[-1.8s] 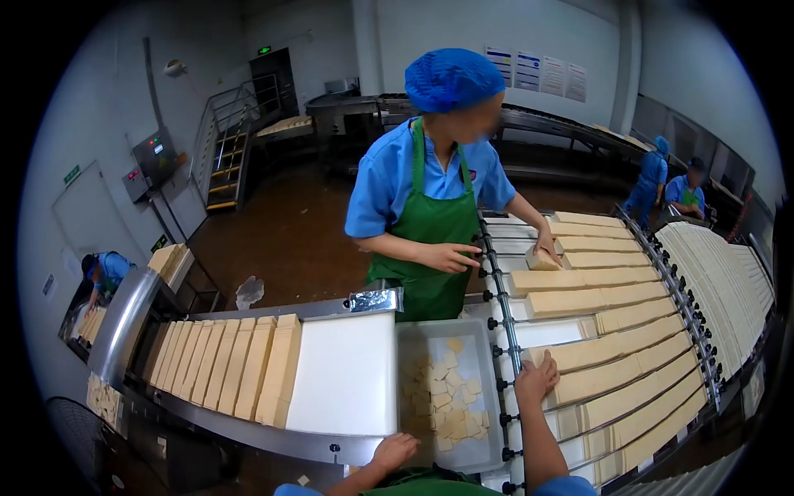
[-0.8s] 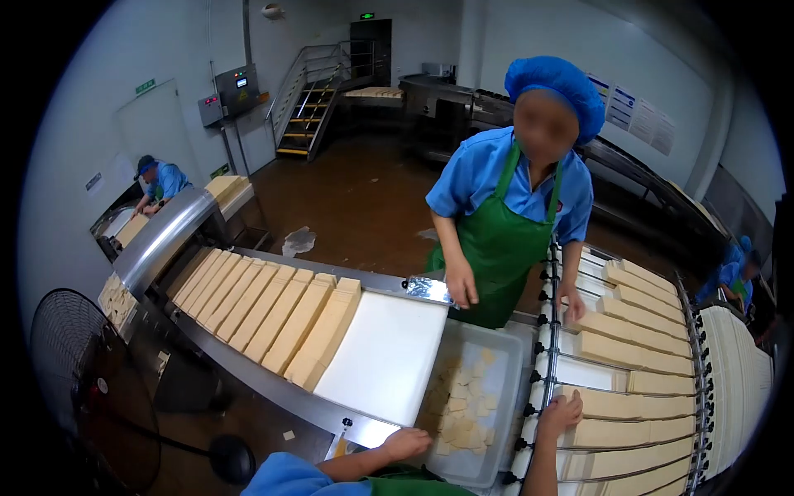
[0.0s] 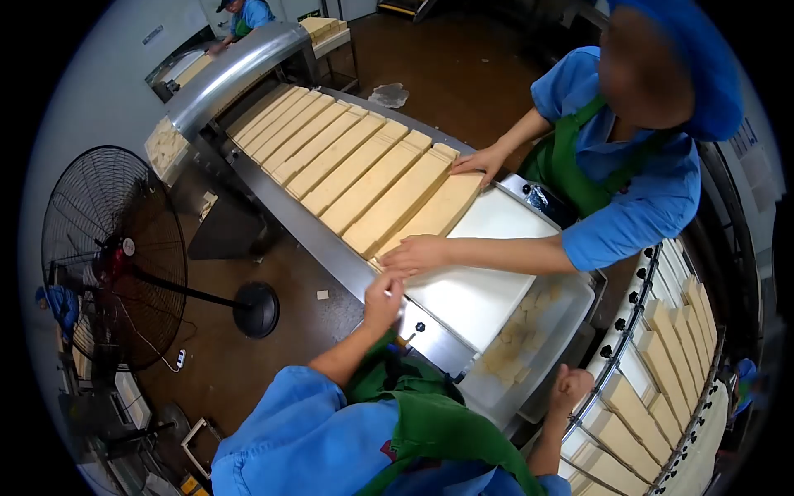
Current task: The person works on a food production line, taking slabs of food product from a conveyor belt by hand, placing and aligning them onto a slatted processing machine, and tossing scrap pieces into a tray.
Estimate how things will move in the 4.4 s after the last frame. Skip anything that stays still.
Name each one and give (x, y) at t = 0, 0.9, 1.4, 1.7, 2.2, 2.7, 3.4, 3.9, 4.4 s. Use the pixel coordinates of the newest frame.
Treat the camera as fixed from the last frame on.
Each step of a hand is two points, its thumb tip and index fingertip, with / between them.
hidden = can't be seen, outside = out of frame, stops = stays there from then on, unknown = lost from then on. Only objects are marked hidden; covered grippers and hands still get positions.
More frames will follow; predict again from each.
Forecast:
long beige wafer slab stack: (399, 201) (400, 183) (429, 194) (511, 249) (640, 351) (659, 382) (665, 399) (678, 392) (678, 392)
small pale wafer scrap: hidden hidden hidden hidden hidden hidden hidden (619, 352) (489, 331)
left hand: (402, 282)/(404, 277) (383, 249)/(359, 226) (398, 260)/(381, 230) (438, 296)/(434, 257) (562, 326)/(584, 294) (619, 343)/(639, 326) (625, 356)/(642, 342) (612, 354)/(623, 340) (522, 331)/(532, 313)
right hand: (566, 368)/(567, 385) (429, 170)/(451, 156) (455, 176)/(482, 169) (523, 222)/(552, 231) (644, 349)/(649, 368) (658, 386)/(653, 393) (658, 392)/(661, 397) (623, 387)/(637, 387) (626, 362)/(643, 350)

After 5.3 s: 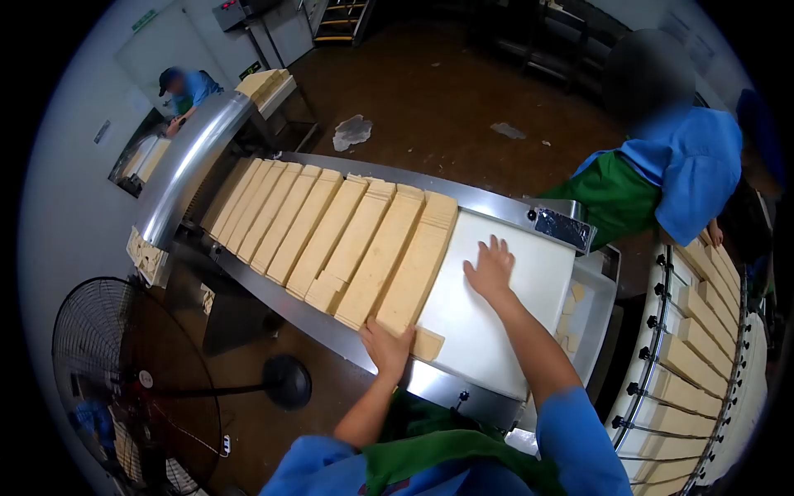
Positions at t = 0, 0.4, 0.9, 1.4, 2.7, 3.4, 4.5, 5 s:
long beige wafer slab stack: (416, 263) (420, 276) (494, 297) (599, 396) outside outside hidden hidden
long beige wafer slab stack: (351, 244) (351, 244) (351, 244) (351, 244) (351, 244) (351, 244) (351, 244) (425, 276)
left hand: (410, 329)/(373, 316) (415, 337)/(385, 322) (455, 357)/(434, 324) (564, 415)/(587, 383) outside (601, 456)/(623, 438) (410, 329)/(371, 309) (411, 326)/(374, 309)
right hand: (467, 263)/(483, 243) (421, 222)/(442, 202) (523, 266)/(556, 258) (648, 408)/(658, 418) (647, 492)/(646, 495) (654, 476)/(655, 485) (489, 304)/(501, 283) (435, 227)/(448, 205)

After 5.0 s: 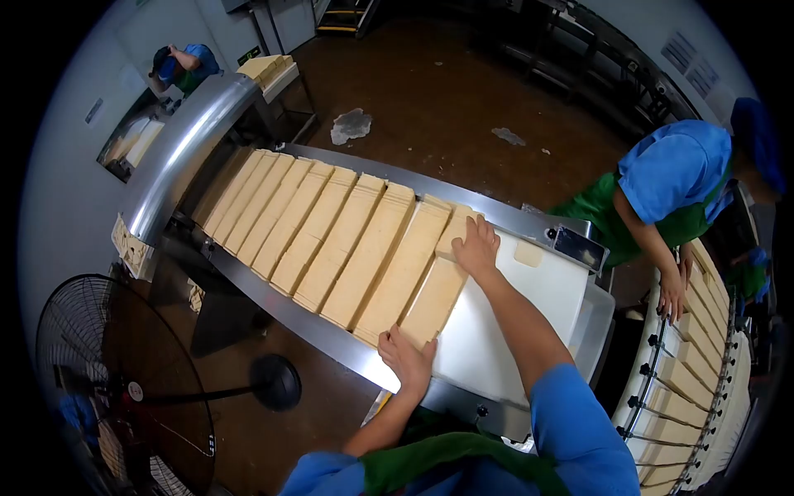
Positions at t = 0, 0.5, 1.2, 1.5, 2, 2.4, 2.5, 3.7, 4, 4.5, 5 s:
long beige wafer slab stack: (439, 288) (463, 295) (530, 332) (599, 372) (643, 490) (646, 489) (647, 488) (646, 485) (653, 484) (653, 484) hidden
long beige wafer slab stack: (370, 255) (370, 255) (370, 255) (370, 255) (370, 255) (370, 255) (370, 255) (370, 255) (370, 255) (370, 255) (444, 287)
small pale wafer scrap: hidden hidden hidden hidden hidden hidden hidden (618, 463) (608, 436) hidden hidden
left hand: (432, 344)/(394, 326) (449, 345)/(417, 324) (475, 369)/(460, 330) (521, 384)/(525, 356) (598, 492)/(628, 473) (604, 494)/(624, 483) (608, 490)/(625, 481) (611, 466)/(629, 453) (603, 442)/(618, 420) (542, 388)/(537, 365) (428, 358)/(394, 338)
right hand: (459, 241)/(472, 218) (475, 247)/(500, 230) (544, 285)/(577, 284) (610, 338)/(626, 342) (646, 473)/(640, 481) (650, 470)/(644, 474) (650, 470)/(647, 473) (643, 463)/(647, 468) (643, 461)/(650, 465) (628, 457)/(642, 452) (577, 375)/(582, 365)

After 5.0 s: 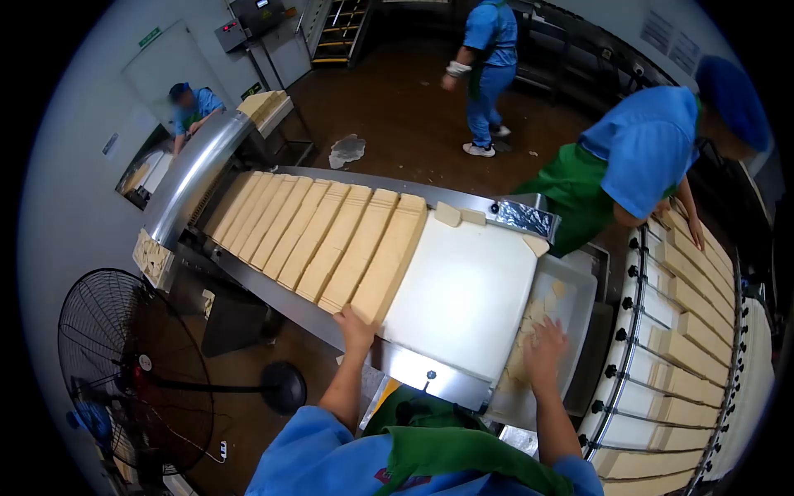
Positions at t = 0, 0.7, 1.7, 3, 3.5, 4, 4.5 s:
long beige wafer slab stack: (390, 260) (394, 264) (609, 382) (638, 437) (662, 433) stops
long beige wafer slab stack: (335, 244) (335, 244) (335, 244) (335, 244) (335, 244) (385, 254) (389, 263)
small pale wafer scrap: hidden hidden hidden (615, 432) (553, 360) hidden hidden
left hand: (378, 323)/(348, 305) (394, 321)/(362, 298) (547, 385)/(561, 349) (605, 432)/(627, 420) (536, 369)/(539, 363) (378, 310)/(341, 299) (371, 325)/(339, 303)
right hand: (529, 337)/(534, 327) (395, 215)/(411, 197) (641, 381)/(653, 394) (656, 424)/(666, 435) (639, 397)/(653, 392) (522, 319)/(524, 305) (412, 234)/(429, 213)

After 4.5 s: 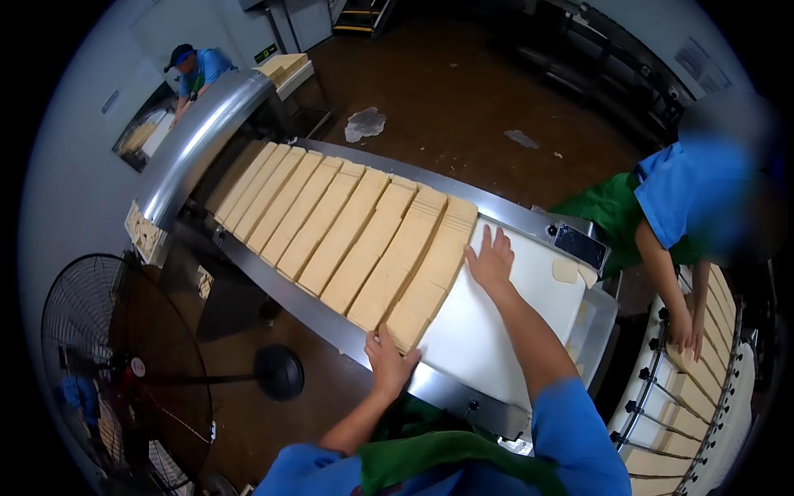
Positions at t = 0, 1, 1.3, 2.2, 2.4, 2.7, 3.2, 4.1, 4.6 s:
long beige wafer slab stack: (433, 275) (559, 361) (629, 418) (653, 437) (660, 440) stops
left hand: (417, 352)/(380, 325) (516, 390)/(515, 357) (591, 422)/(615, 395) (634, 438)/(652, 422) (634, 434)/(652, 417) (608, 419)/(623, 403) (542, 431)/(544, 417) (528, 419)/(534, 413) (534, 427)/(538, 423)
right hand: (468, 249)/(489, 228) (601, 342)/(622, 348) (663, 424)/(665, 435) (668, 435)/(673, 439) (643, 429)/(655, 423) (641, 437)/(649, 429) (640, 434)/(647, 428) (632, 430)/(635, 427) (632, 427)/(634, 424)

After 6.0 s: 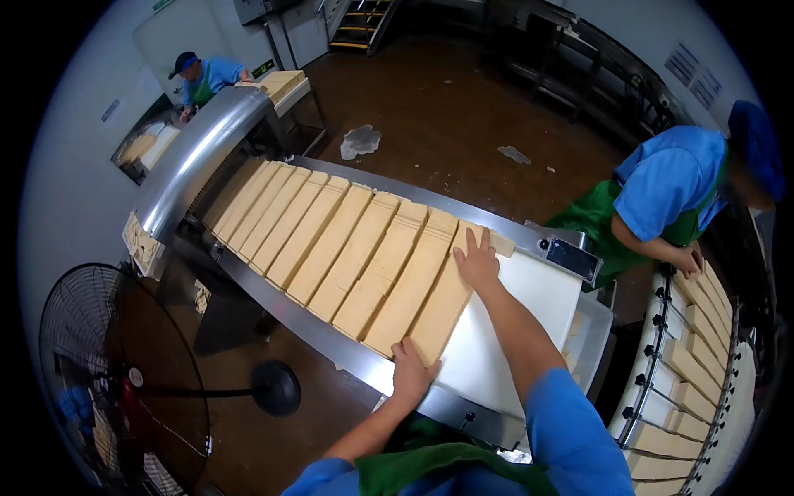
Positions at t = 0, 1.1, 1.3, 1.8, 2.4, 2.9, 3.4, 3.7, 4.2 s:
long beige wafer slab stack: (447, 295) (683, 418) (699, 432) stops
left hand: (438, 362)/(409, 341) (579, 403)/(593, 371) (630, 410)/(653, 381) (645, 407)/(665, 384) (647, 416)/(663, 398) stops
right hand: (455, 252)/(471, 232) (655, 384)/(663, 395) (678, 407)/(672, 419) (680, 410)/(672, 416) (685, 417)/(683, 421) (677, 417)/(680, 422) (684, 417)/(686, 427) (684, 418)/(688, 428) (685, 407)/(690, 412)

